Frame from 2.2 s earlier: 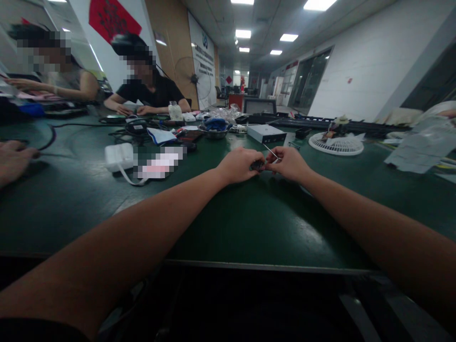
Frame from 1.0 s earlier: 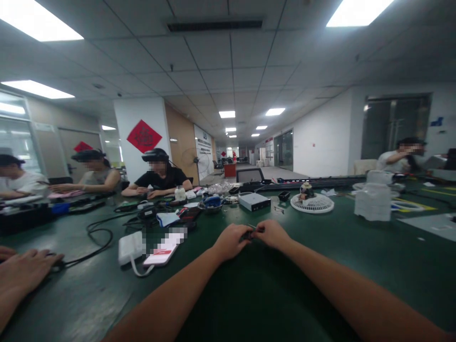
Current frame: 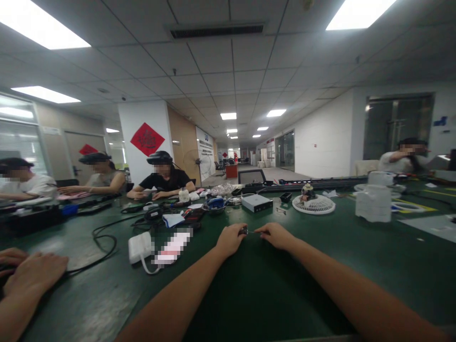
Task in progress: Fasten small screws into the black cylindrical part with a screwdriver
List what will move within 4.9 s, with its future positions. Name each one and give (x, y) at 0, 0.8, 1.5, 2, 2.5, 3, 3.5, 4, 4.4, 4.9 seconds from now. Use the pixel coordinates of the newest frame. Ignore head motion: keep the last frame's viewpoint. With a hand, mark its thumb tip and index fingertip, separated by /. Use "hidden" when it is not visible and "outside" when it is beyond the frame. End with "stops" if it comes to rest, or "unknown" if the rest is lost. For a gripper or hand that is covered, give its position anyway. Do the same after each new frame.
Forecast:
black cylindrical part: (243, 231) (243, 231) (242, 230) (244, 232) (248, 234) (251, 233) (250, 233) (251, 236) stops
small screwdriver: (261, 233) (263, 228) (263, 227) (258, 223) (259, 222) (261, 220) (260, 222) (260, 220) (261, 226) (259, 234)
left hand: (245, 235)/(247, 226) (246, 236)/(246, 227) (245, 233)/(244, 227) (247, 236)/(245, 227) (251, 240)/(251, 233) (254, 239)/(255, 232) (254, 239)/(252, 231) (255, 242)/(254, 233) (255, 245)/(259, 235) (256, 243)/(261, 239)
right hand: (262, 236)/(254, 231) (262, 229)/(258, 228) (261, 231)/(264, 230) (263, 234)/(261, 232) (257, 235)/(259, 232) (258, 234)/(261, 230) (257, 231)/(264, 230) (257, 235)/(261, 229) (259, 236)/(262, 231) (259, 236)/(261, 235)

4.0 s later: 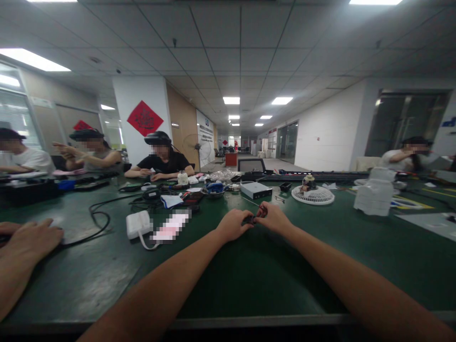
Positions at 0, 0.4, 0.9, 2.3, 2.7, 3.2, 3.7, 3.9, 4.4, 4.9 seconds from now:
black cylindrical part: (249, 220) (250, 222) (252, 222) (238, 213) (240, 214) (240, 214) (240, 215) stops
small screwdriver: (259, 206) (260, 212) (258, 219) (259, 213) (260, 214) (260, 213) stops
left hand: (253, 227)/(252, 219) (253, 229)/(258, 221) (254, 227)/(259, 224) (239, 217)/(239, 209) (241, 218)/(243, 212) (241, 218)/(243, 213) (242, 219)/(244, 213) stops

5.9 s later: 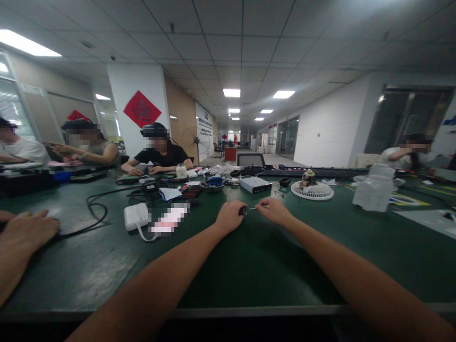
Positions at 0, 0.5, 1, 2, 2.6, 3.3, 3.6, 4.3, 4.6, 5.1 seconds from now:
small screwdriver: (260, 206) (259, 205) (261, 211) (258, 205) (264, 203) (267, 200) (269, 198) (256, 204) (252, 209) (253, 208)
left hand: (243, 214)/(248, 208) (242, 214)/(247, 206) (243, 212)/(244, 202) (241, 216)/(241, 210) (271, 224)/(270, 218) (294, 223)/(290, 227) (249, 198)/(242, 189) (248, 224)/(250, 218) (245, 223)/(248, 219) (245, 223)/(246, 215)
right hand: (256, 206)/(256, 210) (258, 207)/(255, 205) (260, 205)/(269, 216) (261, 219)/(257, 216) (265, 213)/(263, 211) unknown

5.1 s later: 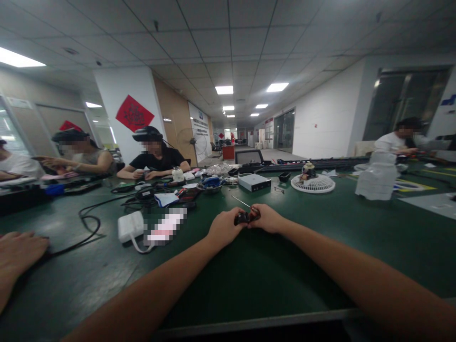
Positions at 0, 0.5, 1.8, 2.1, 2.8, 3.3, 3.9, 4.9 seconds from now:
black cylindrical part: (242, 219) (238, 218) (231, 215) (231, 215) (233, 216) (234, 217) (232, 214) (237, 220)
small metal ring cap: hidden hidden (237, 215) (236, 215) (239, 216) (241, 218) (247, 223) (248, 212)
left hand: (244, 225)/(245, 216) (242, 225)/(242, 215) (233, 220)/(234, 213) (234, 221)/(236, 214) (237, 222)/(239, 215) (238, 224)/(240, 216) (237, 218)/(237, 210) (240, 225)/(245, 216)
right hand: (249, 229)/(252, 219) (248, 218)/(254, 214) (253, 213)/(247, 210) (255, 214)/(250, 214) (254, 212)/(253, 218) (255, 212)/(257, 217) (254, 209)/(263, 217) (250, 212)/(253, 211)

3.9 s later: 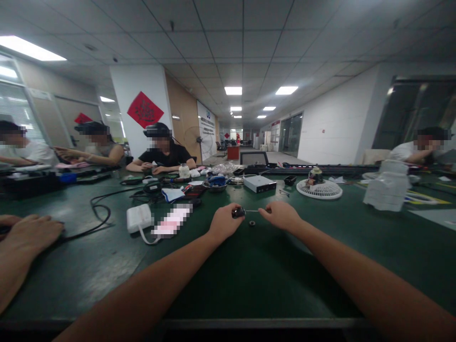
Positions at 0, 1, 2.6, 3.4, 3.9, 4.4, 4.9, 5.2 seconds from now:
black cylindrical part: (238, 213) (243, 219) (246, 224) (235, 214) (236, 214) stops
small metal ring cap: (252, 223) (254, 212) hidden hidden hidden (242, 216) stops
left hand: (243, 218)/(243, 210) (246, 225)/(251, 216) (251, 231)/(255, 223) (237, 217)/(234, 211) (239, 219)/(236, 214) (241, 220)/(239, 214) stops
right hand: (260, 209)/(269, 218) (256, 213)/(260, 212) (255, 224)/(259, 219) (258, 215)/(253, 213) (258, 216)/(252, 215) (259, 214)/(254, 214) stops

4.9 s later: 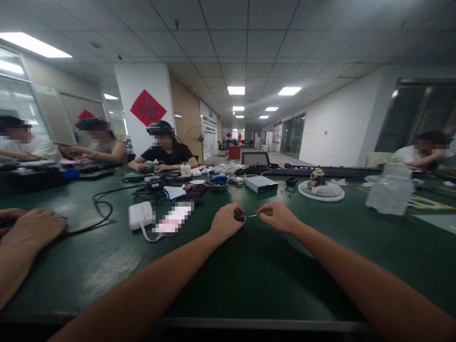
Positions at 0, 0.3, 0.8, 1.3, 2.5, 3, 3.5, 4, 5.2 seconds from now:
black cylindrical part: (239, 216) (240, 215) (239, 216) (240, 215) (238, 213) (238, 212) (243, 217) (246, 220) (248, 223)
small metal ring cap: (244, 218) (244, 216) (244, 217) hidden (257, 223) (256, 222) (254, 214) (254, 218) (250, 218)
left hand: (242, 221)/(242, 215) (243, 221)/(243, 215) (242, 221)/(243, 215) (241, 221)/(244, 214) (239, 216)/(243, 210) (242, 217)/(241, 210) (248, 223)/(250, 213) (253, 229)/(258, 216) (253, 231)/(257, 219)
right hand: (261, 215)/(256, 216) (262, 212)/(257, 213) (261, 212)/(256, 213) (262, 212)/(257, 213) (259, 219)/(258, 222) (256, 225)/(256, 222) (257, 217)/(255, 215) (255, 221)/(255, 219) (257, 221)/(257, 215)

